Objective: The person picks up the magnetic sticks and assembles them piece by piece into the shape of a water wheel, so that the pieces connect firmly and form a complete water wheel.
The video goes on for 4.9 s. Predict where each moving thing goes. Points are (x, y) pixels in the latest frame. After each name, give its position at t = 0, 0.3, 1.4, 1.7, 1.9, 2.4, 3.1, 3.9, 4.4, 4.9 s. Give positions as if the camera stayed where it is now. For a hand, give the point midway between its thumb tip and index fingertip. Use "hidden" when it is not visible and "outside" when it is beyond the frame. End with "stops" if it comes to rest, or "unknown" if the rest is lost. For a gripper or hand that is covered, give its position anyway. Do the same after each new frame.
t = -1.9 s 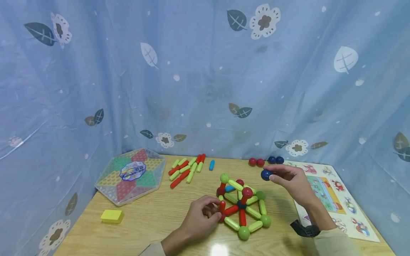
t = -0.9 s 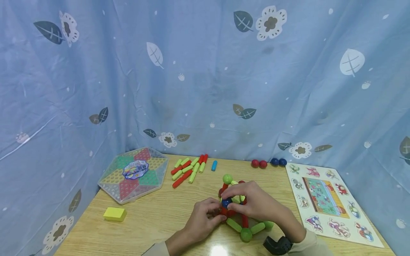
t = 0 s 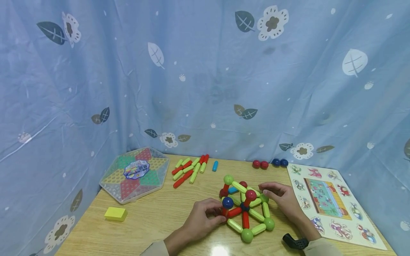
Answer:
dark blue magnetic ball: (227, 203) (227, 203) (227, 203) (227, 203) (227, 203) (227, 203) (227, 203) (227, 203) (227, 203) (224, 194)
long red magnetic stick: (179, 183) (179, 183) (181, 180) (183, 179) (182, 179) (208, 184) (228, 193) (227, 192) (227, 192) (232, 185)
left hand: (228, 215) (215, 209) (186, 182) (186, 181) (184, 184) (210, 179) (227, 184) (223, 187) (225, 218) (222, 207)

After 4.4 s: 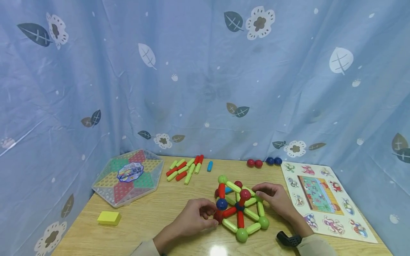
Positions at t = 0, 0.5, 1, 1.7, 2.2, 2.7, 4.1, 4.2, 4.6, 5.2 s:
dark blue magnetic ball: (222, 204) (218, 194) (218, 192) (218, 192) (218, 192) (218, 192) (218, 192) (218, 192) (219, 190) (226, 186)
long red magnetic stick: (222, 191) (226, 184) (226, 183) (226, 183) (226, 183) (226, 183) (226, 183) (226, 183) (228, 182) (236, 180)
lime green magnetic stick: (188, 178) (188, 178) (188, 178) (189, 177) (190, 175) (211, 172) (230, 194) (230, 194) (233, 193) (239, 191)
left hand: (220, 218) (217, 207) (199, 196) (193, 176) (191, 180) (214, 174) (223, 190) (215, 190) (221, 203) (219, 192)

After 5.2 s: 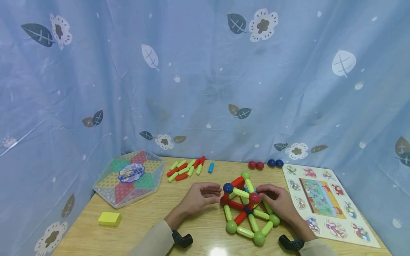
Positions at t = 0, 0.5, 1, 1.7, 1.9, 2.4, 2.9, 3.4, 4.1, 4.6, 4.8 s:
dark blue magnetic ball: (228, 188) (228, 188) (228, 188) (228, 188) (228, 188) (228, 188) (228, 188) (229, 180) stops
short red magnetic stick: (181, 177) (181, 177) (184, 178) (192, 183) (206, 197) (233, 217) (232, 219) (223, 208) (218, 204) (217, 201) (216, 200)
left hand: (220, 194) (183, 178) (185, 180) (195, 186) (209, 198) (236, 220) (236, 227) (227, 213) (222, 211) (220, 208) (220, 206)
right hand: (260, 194) (260, 194) (260, 194) (260, 194) (260, 195) (260, 195) (260, 194) (262, 195) (272, 177) (268, 164) (265, 161)

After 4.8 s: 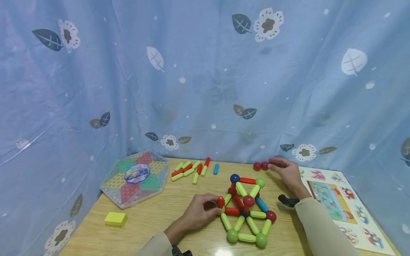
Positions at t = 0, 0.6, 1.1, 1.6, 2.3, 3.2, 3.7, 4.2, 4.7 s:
short red magnetic stick: (220, 202) (221, 202) (221, 202) (221, 202) (222, 204) (226, 211) stops
dark red magnetic ball: (265, 166) (264, 165) (258, 168) (220, 187) (226, 199) stops
lime green magnetic stick: (195, 178) (195, 178) (195, 178) (195, 178) (195, 178) (197, 178) (197, 178) (197, 181) (228, 186)
left hand: (224, 208) (224, 208) (225, 207) (225, 208) (225, 210) (196, 182) (197, 178) (199, 185) (229, 182)
right hand: (271, 162) (268, 164) (264, 167) (229, 187) (236, 189) (268, 200) stops

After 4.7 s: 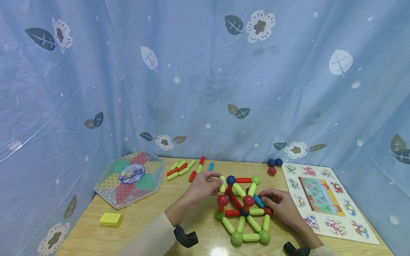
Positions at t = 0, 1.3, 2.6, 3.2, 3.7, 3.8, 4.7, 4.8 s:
short red magnetic stick: (221, 208) (221, 209) (225, 190) stops
lime green magnetic stick: (222, 183) (237, 180) stops
red magnetic stick: (192, 176) (192, 176) (192, 176) (193, 176) (193, 176) (195, 176) (233, 195) (233, 195)
left hand: (224, 181) (225, 215) (197, 187) (196, 173) (195, 177) (199, 177) (232, 197) (233, 197)
right hand: (262, 198) (270, 192) (260, 203) stops

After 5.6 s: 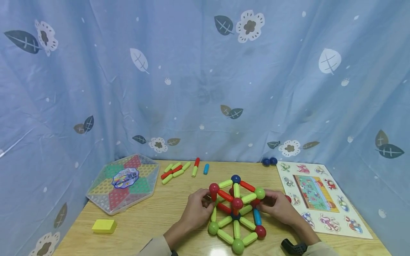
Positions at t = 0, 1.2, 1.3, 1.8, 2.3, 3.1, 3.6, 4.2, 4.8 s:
magnetic water wheel structure: (236, 213) (236, 210) (236, 210) (236, 210) (236, 210) (232, 205) (231, 203) (231, 206) (229, 210)
light blue magnetic stick: (206, 169) (207, 168) (208, 168) (201, 183) (214, 212) (208, 203) stops
dark red magnetic ball: (288, 198) (288, 198) (288, 198) (288, 198) (288, 198) (285, 199) (285, 189) (223, 190) (207, 194)
left hand: (216, 200) (212, 170) (210, 172) (204, 184) (217, 216) (211, 207) (211, 203) stops
right hand: (256, 203) (256, 204) (256, 203) (255, 204) (256, 204) (282, 197) (282, 189) (223, 189) (204, 196)

